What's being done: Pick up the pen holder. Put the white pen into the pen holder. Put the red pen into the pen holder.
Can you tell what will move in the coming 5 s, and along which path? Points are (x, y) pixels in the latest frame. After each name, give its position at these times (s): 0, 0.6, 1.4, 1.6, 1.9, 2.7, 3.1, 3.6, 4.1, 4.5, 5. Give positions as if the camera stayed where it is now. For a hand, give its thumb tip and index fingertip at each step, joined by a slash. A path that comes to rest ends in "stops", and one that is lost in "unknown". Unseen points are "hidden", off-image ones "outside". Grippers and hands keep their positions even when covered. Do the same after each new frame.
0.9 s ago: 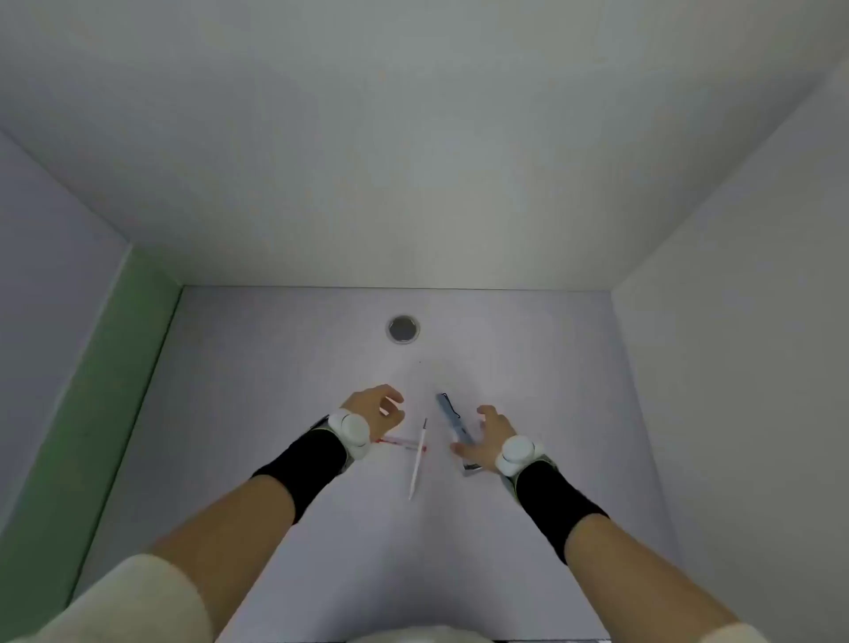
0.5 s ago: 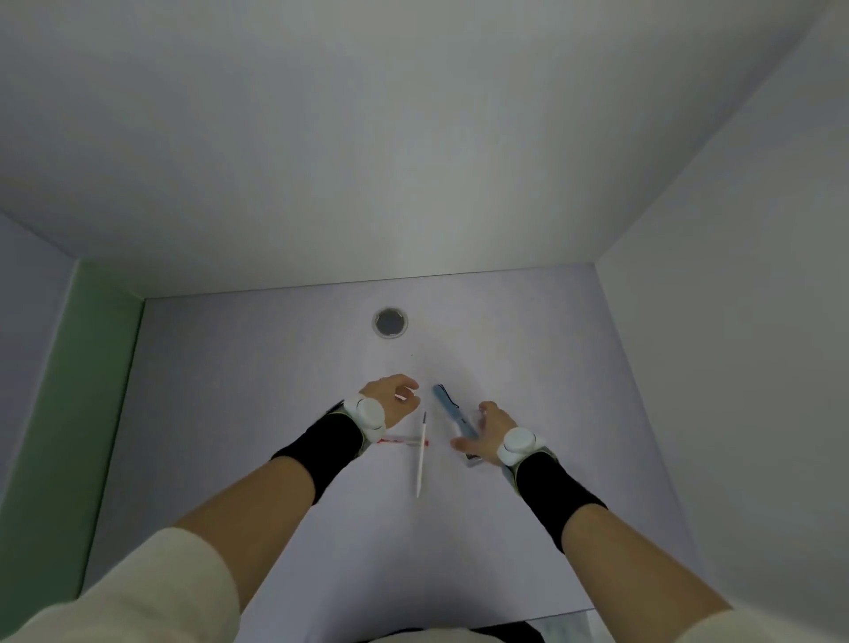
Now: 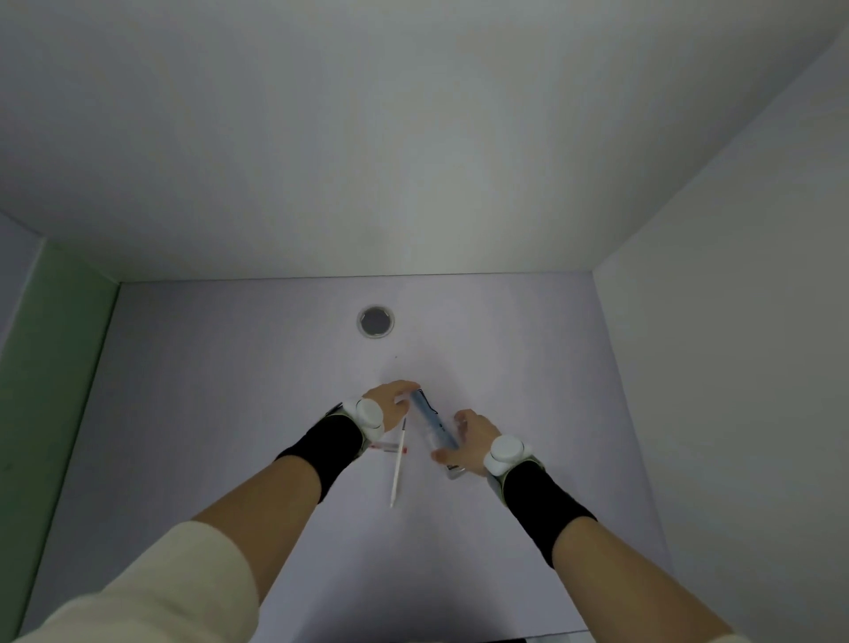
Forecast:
white wire pen holder with blue pen: (446, 443) (446, 434) (449, 411) (450, 411) (451, 412) (448, 408) (444, 409) (436, 404) (431, 402) stops
white pen: (399, 463) (399, 463) (399, 463) (399, 463) (399, 463) (395, 426) (413, 376) (421, 392) (414, 390) (407, 397) (409, 397)
red pen: (381, 447) (381, 447) (381, 447) (381, 447) (381, 447) (381, 447) (381, 447) (381, 447) (381, 447) (368, 446) (360, 420)
left hand: (402, 402)/(413, 384) (407, 391)/(417, 380) (391, 393)/(397, 382) (390, 414)/(395, 403) (409, 428)/(399, 422) (399, 387)/(392, 384) (395, 335)/(393, 334) (406, 374)/(402, 366) (362, 418)/(363, 406) (353, 453)/(351, 433) (337, 429)/(339, 422)
right hand: (431, 457)/(458, 417) (433, 451)/(451, 407) (444, 441)/(454, 391) (442, 441)/(455, 392) (443, 440)/(456, 391) (440, 437)/(452, 389) (433, 437)/(445, 388) (422, 428)/(437, 385) (417, 430)/(430, 383) (413, 439)/(425, 391) (418, 438)/(431, 389)

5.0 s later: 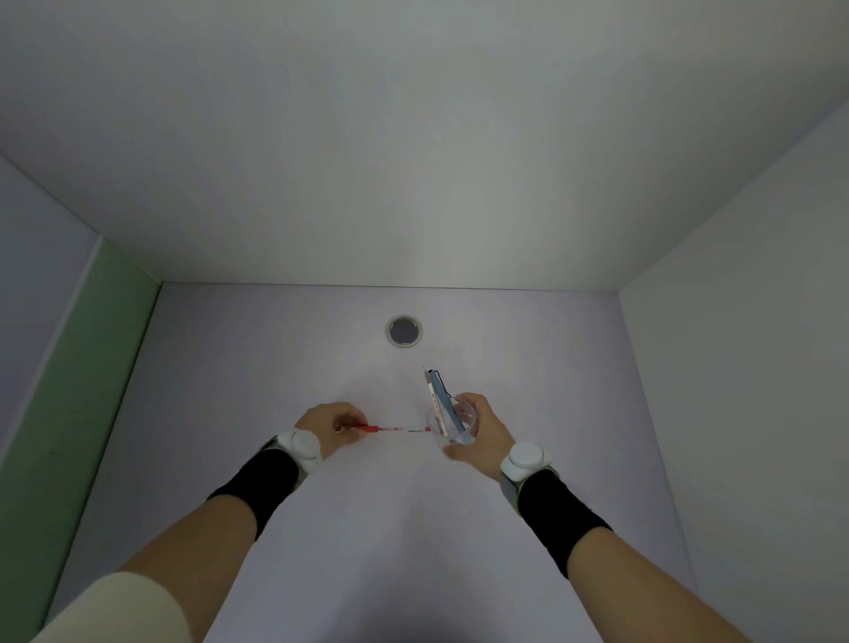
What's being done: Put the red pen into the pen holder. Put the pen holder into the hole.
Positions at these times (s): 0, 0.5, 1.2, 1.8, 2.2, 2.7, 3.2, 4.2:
white wire pen holder with blue pen: (452, 420) (445, 415) (435, 415) (419, 399) (398, 393) (376, 369) (356, 334) (343, 317)
white pen: (435, 407) (430, 402) (423, 402) (406, 387) (383, 374) (363, 343) (342, 305) (328, 298)
red pen: (385, 428) (396, 389) (436, 392) (434, 376) (410, 375) (384, 353) (361, 314) (350, 299)
left hand: (360, 437)/(363, 429) (373, 385)/(375, 376) (415, 403)/(413, 390) (418, 415)/(410, 379) (393, 407)/(381, 379) (360, 379)/(361, 346) (336, 345)/(336, 326) (330, 325)/(327, 306)
right hand: (441, 449)/(454, 401) (436, 445)/(449, 396) (429, 443)/(438, 392) (409, 425)/(423, 376) (395, 418)/(405, 369) (377, 389)/(388, 349) (360, 350)/(366, 319) (349, 340)/(353, 310)

